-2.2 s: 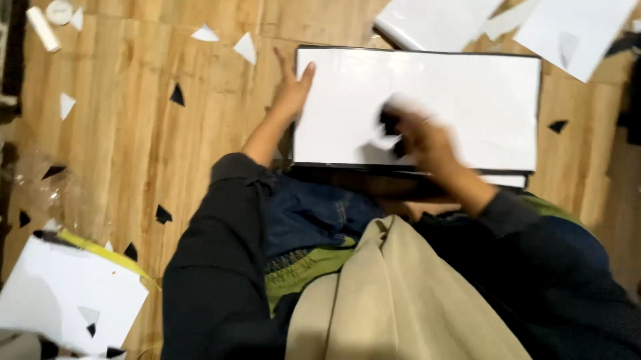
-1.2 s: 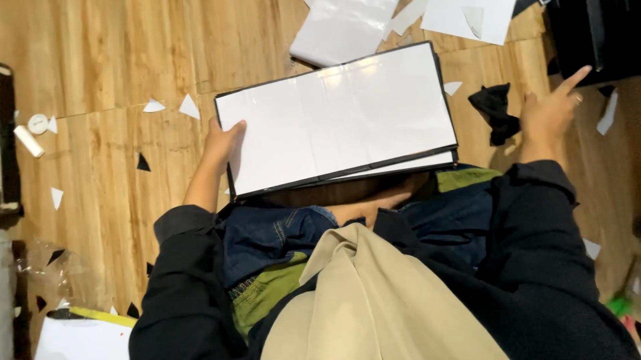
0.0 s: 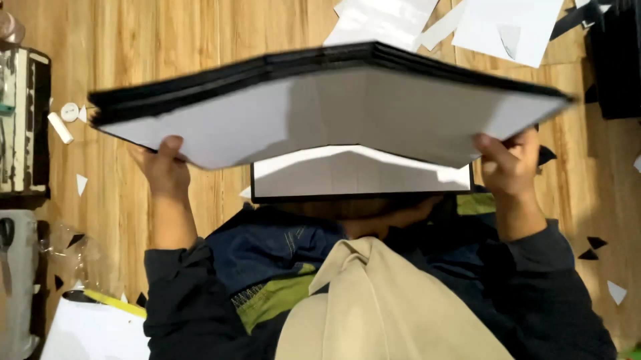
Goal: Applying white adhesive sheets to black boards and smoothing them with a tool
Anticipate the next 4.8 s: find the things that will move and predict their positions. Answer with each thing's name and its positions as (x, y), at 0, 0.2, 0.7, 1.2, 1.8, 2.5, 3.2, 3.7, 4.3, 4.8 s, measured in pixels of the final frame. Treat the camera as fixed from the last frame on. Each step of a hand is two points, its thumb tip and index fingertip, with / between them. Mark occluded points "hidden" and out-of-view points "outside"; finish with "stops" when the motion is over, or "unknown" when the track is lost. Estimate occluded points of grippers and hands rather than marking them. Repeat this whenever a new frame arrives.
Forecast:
stack of black-edged white boards: (335, 105) (338, 131) (164, 149) (160, 221) (140, 204) (140, 204) (140, 204) (140, 204) hidden hidden
stack of black-edged white boards: (361, 176) (361, 176) (361, 176) (361, 176) (363, 149) (342, 118) (146, 164) (142, 208) stops
stack of black-edged white boards: hidden hidden hidden hidden hidden (335, 162) (335, 162) (335, 162) (335, 162) (352, 145)
left hand: (180, 136)/(152, 107) (222, 157)/(216, 120) (115, 210)/(121, 210) (125, 287)/(146, 286) (227, 126)/(210, 121) (222, 165)/(211, 140) (81, 269)/(69, 265) (132, 279)/(145, 273) (122, 289)/(111, 308) (267, 140)/(255, 140)
right hand: (475, 140)/(483, 129) (454, 152)/(468, 113) (292, 101)/(303, 63) (433, 109)/(450, 95) (461, 106)/(477, 117) (483, 135)/(497, 102) unknown

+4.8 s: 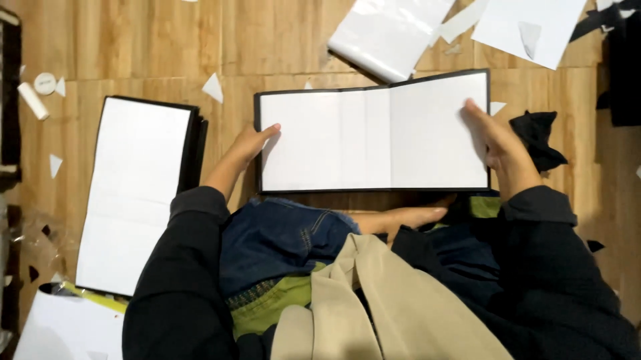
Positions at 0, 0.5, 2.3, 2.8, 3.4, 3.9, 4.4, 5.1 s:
stack of black-edged white boards: (373, 137) (376, 116) (120, 188) stops
white adhesive sheet: (389, 36) (389, 36) (389, 36) (389, 36) (389, 36) (389, 36) (389, 36) (385, 6)
left hand: (276, 126)/(260, 124) (240, 143)/(226, 119) (40, 277)/(67, 292) (221, 30)/(197, 6) (259, 70)/(317, 75) (275, 138)/(257, 128) (323, 56)/(313, 36) (394, 51)/(373, 35)
right hand: (462, 104)/(475, 121) (482, 148)/(508, 104) unknown

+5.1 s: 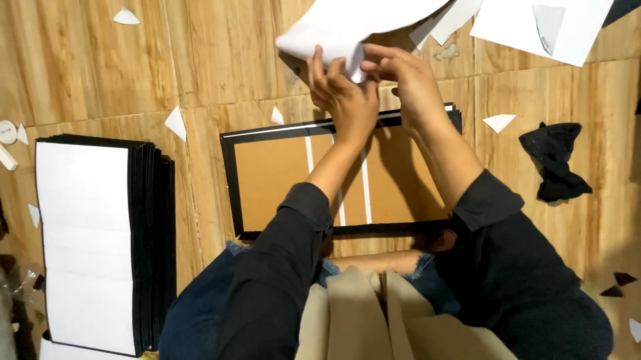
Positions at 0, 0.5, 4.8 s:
white adhesive sheet: (351, 28) (358, 24) (482, 167)
left hand: (371, 76)/(341, 63) (342, 57)/(337, 44) (302, 114)/(302, 123)
right hand: (384, 67)/(368, 49) (365, 78)/(402, 44) unknown

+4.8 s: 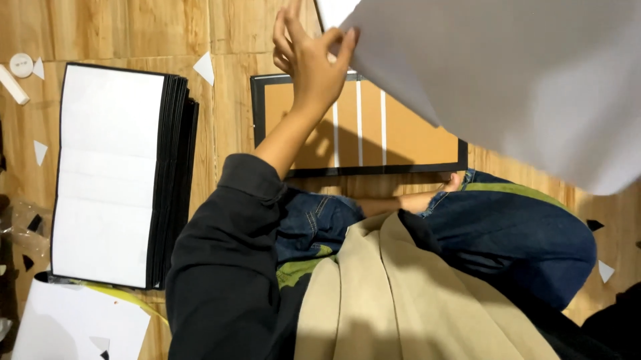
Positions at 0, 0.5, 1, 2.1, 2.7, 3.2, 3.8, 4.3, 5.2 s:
black cloth: hidden hidden hidden (534, 119) (534, 119) (534, 119) (534, 119) (529, 105) (322, 134)
white adhesive sheet: (501, 80) (486, 99) (390, 103) (361, 119) (355, 114) (356, 115) (356, 118) (350, 120) (350, 120)
left hand: (354, 34)/(347, 51) (328, 39)/(312, 29) (253, 86)/(245, 82) (249, 110)/(257, 85) (247, 111)/(256, 85) (247, 110)/(257, 85) (286, 101)/(293, 72) (282, 148)/(272, 105) (298, 137)/(281, 97)

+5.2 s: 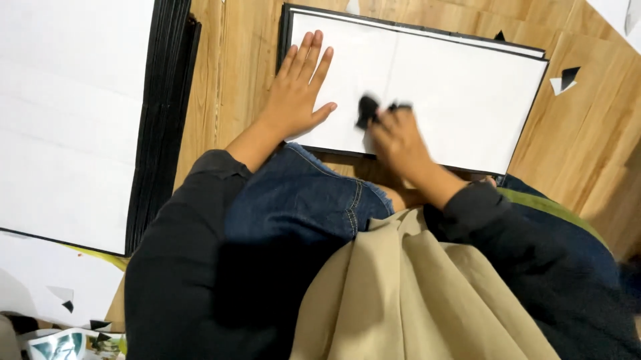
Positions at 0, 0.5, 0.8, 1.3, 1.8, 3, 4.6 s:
black cloth: (376, 111) (422, 81) (413, 98) (450, 46) (409, 148) (540, 79) (283, 133)
left hand: (338, 104)/(332, 48) (335, 101)/(331, 45) (334, 103)/(330, 48) (335, 105)/(331, 50) (336, 102)/(331, 48) (332, 102)/(329, 49) (274, 39)/(289, 22)
right hand: (375, 128)/(372, 126) (429, 88)/(425, 78) (415, 110)/(413, 107) (451, 57)/(456, 53) (412, 143)/(419, 151) (528, 111)/(550, 76) (306, 157)/(290, 141)

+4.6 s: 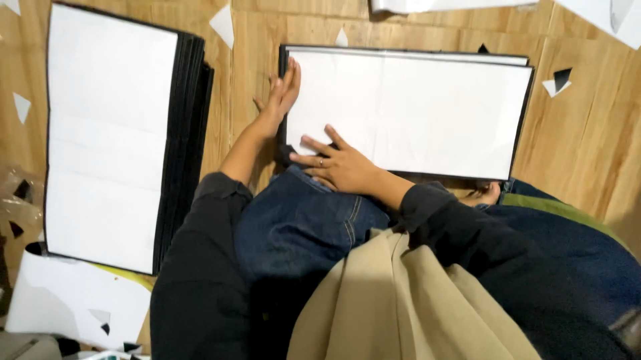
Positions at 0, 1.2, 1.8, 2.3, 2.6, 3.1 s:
black cloth: (288, 155) (387, 143) (420, 117) (434, 150) (438, 148) (444, 142)
left hand: (276, 75)/(289, 59) (312, 105)/(302, 67) (312, 102)/(301, 64) (313, 105)/(303, 67) stops
right hand: (311, 175)/(296, 162) (393, 167)/(393, 141) (420, 132)/(415, 128) (439, 158)/(429, 150) (433, 161)/(427, 154) (429, 174)/(441, 142)

